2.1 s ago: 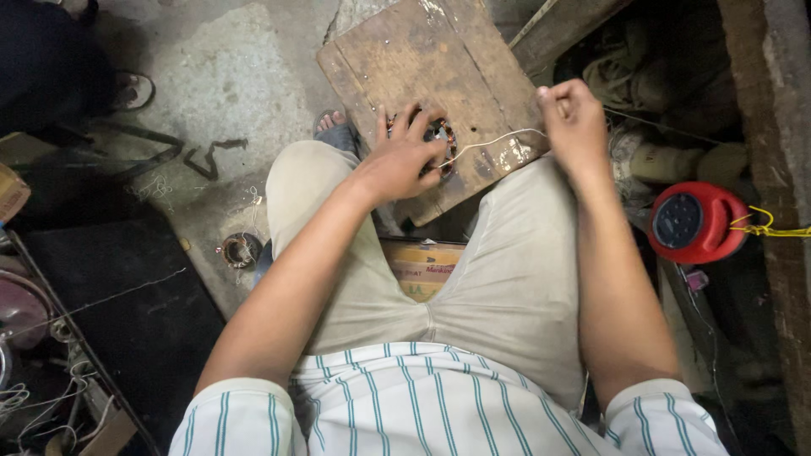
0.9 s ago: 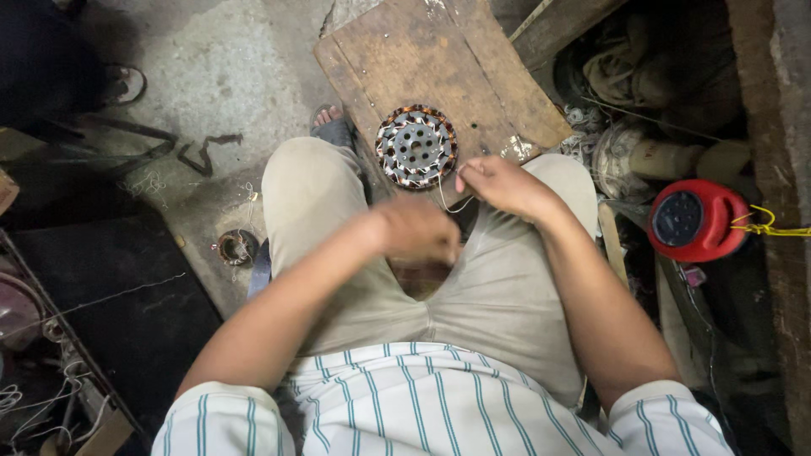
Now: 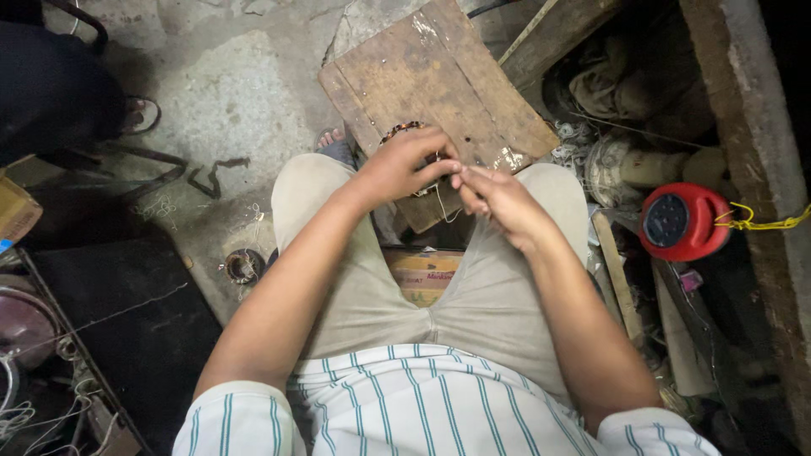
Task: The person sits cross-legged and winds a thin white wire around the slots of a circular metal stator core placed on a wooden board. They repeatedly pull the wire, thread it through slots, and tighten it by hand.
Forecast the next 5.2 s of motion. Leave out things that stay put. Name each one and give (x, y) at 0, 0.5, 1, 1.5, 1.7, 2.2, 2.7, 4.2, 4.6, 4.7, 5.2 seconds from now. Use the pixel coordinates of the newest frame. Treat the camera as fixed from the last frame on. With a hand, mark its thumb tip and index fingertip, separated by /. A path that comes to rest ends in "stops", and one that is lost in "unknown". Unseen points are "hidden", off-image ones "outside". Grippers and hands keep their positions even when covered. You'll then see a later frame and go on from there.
thin white wire: (446, 213) (446, 209) (444, 211) (443, 214) (443, 215) (443, 215) (443, 217) (449, 216) (475, 203) stops
left hand: (457, 168)/(454, 158) (439, 162)/(437, 143) (431, 165)/(428, 158) (426, 177)/(430, 169) (427, 178)/(432, 172) (427, 181)/(432, 175) (424, 182)/(428, 171) (424, 118)/(426, 112) (431, 183)/(439, 172) (428, 187)/(437, 178) (444, 208)/(445, 211)
right hand: (465, 172)/(455, 188) (450, 186)/(456, 188) (451, 205)/(461, 209) (451, 206)/(463, 210) (450, 205)/(462, 210) (450, 199)/(467, 210) (456, 199)/(450, 201) (460, 148)/(445, 161) (551, 158)/(553, 172) (576, 165)/(584, 180) (499, 157)/(489, 160)

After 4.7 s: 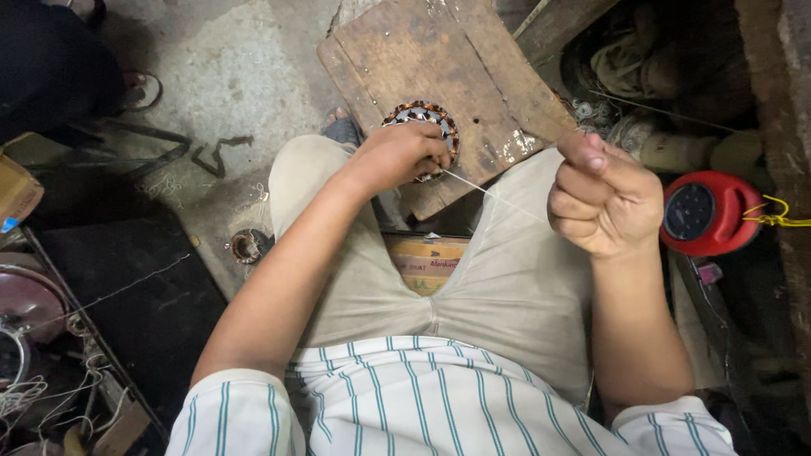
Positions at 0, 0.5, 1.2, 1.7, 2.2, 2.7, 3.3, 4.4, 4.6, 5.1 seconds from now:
thin white wire: (487, 193) (486, 185) (485, 211) (459, 206) stops
left hand: (433, 171)/(443, 161) (450, 193)/(451, 196) (474, 238)/(471, 226) (457, 138)/(443, 138) (443, 128)/(424, 133) (432, 156)/(431, 149) (438, 166)/(433, 157) (432, 166)/(434, 151) stops
right hand: (594, 151)/(603, 169) (509, 139)/(498, 143) (481, 158)/(486, 166) (474, 158)/(477, 164) (471, 176)/(472, 194) (480, 178)/(488, 197) (481, 181)/(488, 183) (467, 183)/(474, 182) (469, 179)/(474, 177) (465, 179)/(464, 178)

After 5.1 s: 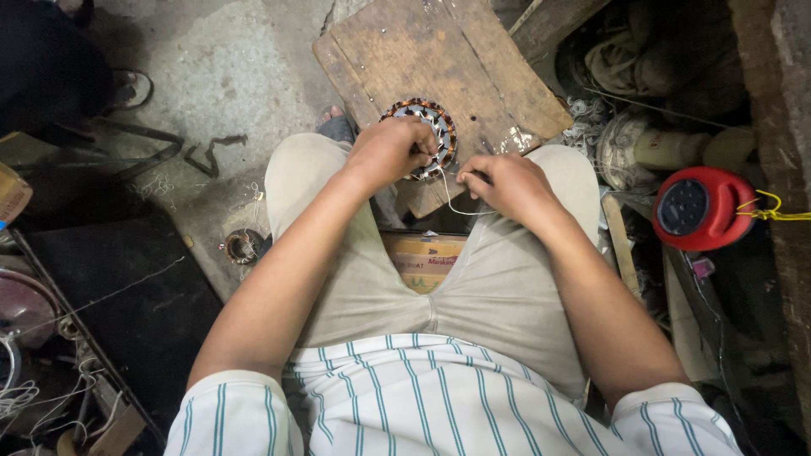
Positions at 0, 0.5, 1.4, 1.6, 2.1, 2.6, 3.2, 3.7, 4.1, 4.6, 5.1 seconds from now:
thin white wire: (455, 210) (455, 210) (441, 193) (447, 203) (480, 167) (483, 160) (481, 168) (487, 161) (487, 163) (519, 183) (502, 200)
left hand: (427, 164)/(428, 152) (425, 163)/(428, 150) (451, 127)/(443, 120) (442, 102)/(436, 98) (434, 178)/(440, 157) (446, 162)/(440, 153) (452, 162)/(440, 146) (432, 173)/(435, 155) (440, 169)/(443, 150) (436, 171)/(444, 152) (445, 164)/(440, 164)
right hand: (464, 179)/(462, 177) (467, 184)/(469, 185) (450, 162)/(453, 139) (459, 149)/(451, 152) (577, 106)/(556, 134) (590, 110)/(565, 143) (585, 113)/(560, 146) (634, 98)/(606, 138) (624, 107)/(599, 147) (628, 183)/(622, 215) (564, 208)/(553, 189)

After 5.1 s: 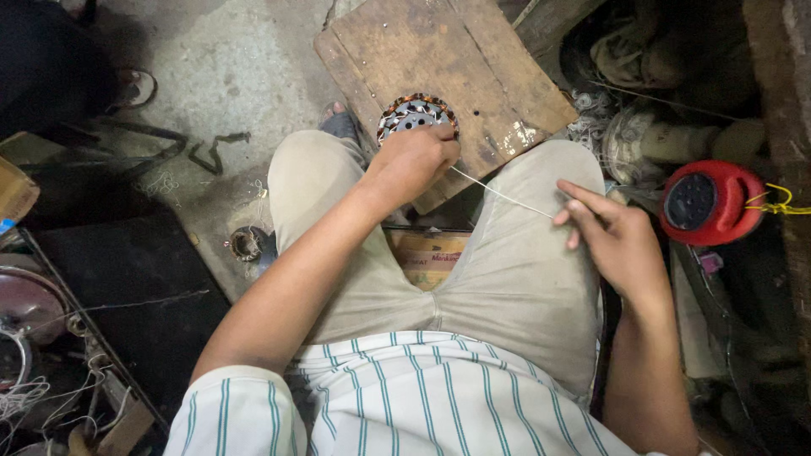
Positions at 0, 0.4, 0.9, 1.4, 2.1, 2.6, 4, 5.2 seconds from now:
thin white wire: (504, 198) (477, 186) (464, 173) (461, 175) (460, 176) (461, 177) (446, 165) (528, 195)
left hand: (447, 160)/(442, 161) (445, 164)/(445, 165) (440, 154)/(440, 135) (441, 157)/(440, 143) (438, 158)/(440, 152) (442, 209)/(448, 183) (438, 220)/(433, 201) (430, 218)/(440, 182)
right hand: (567, 206)/(556, 186) (486, 147)/(488, 148) (480, 192)/(490, 184) (476, 195)/(487, 186) (472, 185)/(480, 179) (461, 177)/(468, 171) (426, 149)/(431, 135) (666, 154)/(665, 166)

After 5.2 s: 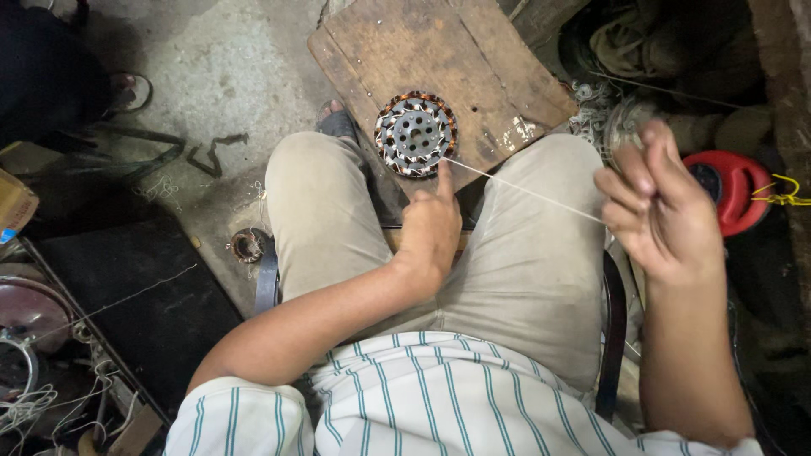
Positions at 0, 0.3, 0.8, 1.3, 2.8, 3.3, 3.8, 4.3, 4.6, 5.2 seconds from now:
thin white wire: (522, 190) (525, 199) (524, 200) (485, 191) (445, 156) (442, 156) (440, 159) (442, 156) (433, 140) (411, 126)
left hand: (427, 216)/(436, 179) (448, 214)/(438, 185) (429, 208)/(434, 188) (431, 214)/(435, 194) (416, 147)/(423, 143) (421, 150)/(423, 141) (424, 147)/(425, 145) (358, 60)/(356, 62) (304, 9)/(306, 14) (222, 0)/outside
right hand: (662, 143)/(660, 156) (641, 193)/(641, 195) (621, 184)/(619, 187) (481, 140)/(473, 132) (454, 164)/(459, 154) (453, 159)/(458, 152) (445, 161)/(455, 149) (463, 152)/(468, 150) (463, 157)/(457, 146) (442, 161)/(439, 137)

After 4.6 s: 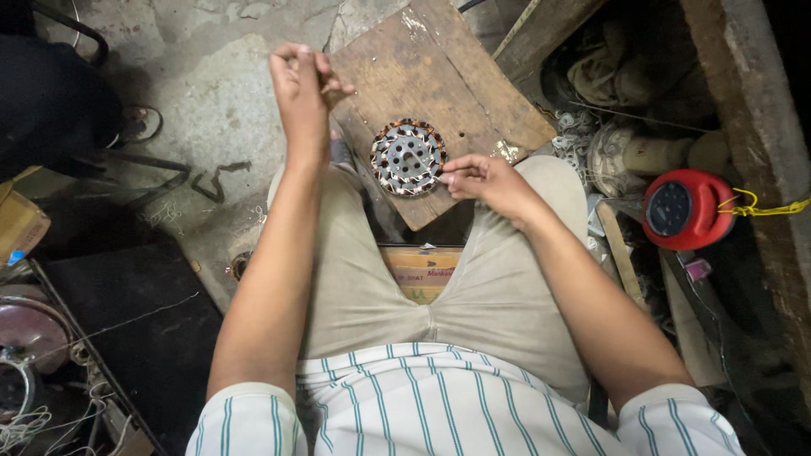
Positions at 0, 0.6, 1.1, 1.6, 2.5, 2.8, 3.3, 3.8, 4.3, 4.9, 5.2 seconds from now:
thin white wire: (424, 165) (403, 151) (401, 113) (449, 127) (450, 181) (460, 164) (451, 168) (457, 171) (470, 172) (490, 179) (449, 182)
left hand: (307, 51)/(308, 55) (235, 44)/(237, 44) (322, 43)/(326, 46) (369, 75)/(370, 73) (389, 87)/(391, 84) (393, 90)/(391, 87) (436, 121)/(431, 119) (426, 111)/(420, 113) (422, 146)/(421, 140) (418, 180)/(426, 175) (413, 201)/(433, 182)
right hand: (453, 180)/(447, 170) (433, 184)/(429, 162) (433, 158)/(417, 137) (458, 136)/(448, 128) (461, 168)/(462, 169) (479, 165)/(487, 159) (456, 137)/(459, 126) (464, 137)/(467, 128) (494, 120)/(491, 117) (538, 130)/(532, 133) (468, 186)/(474, 192)

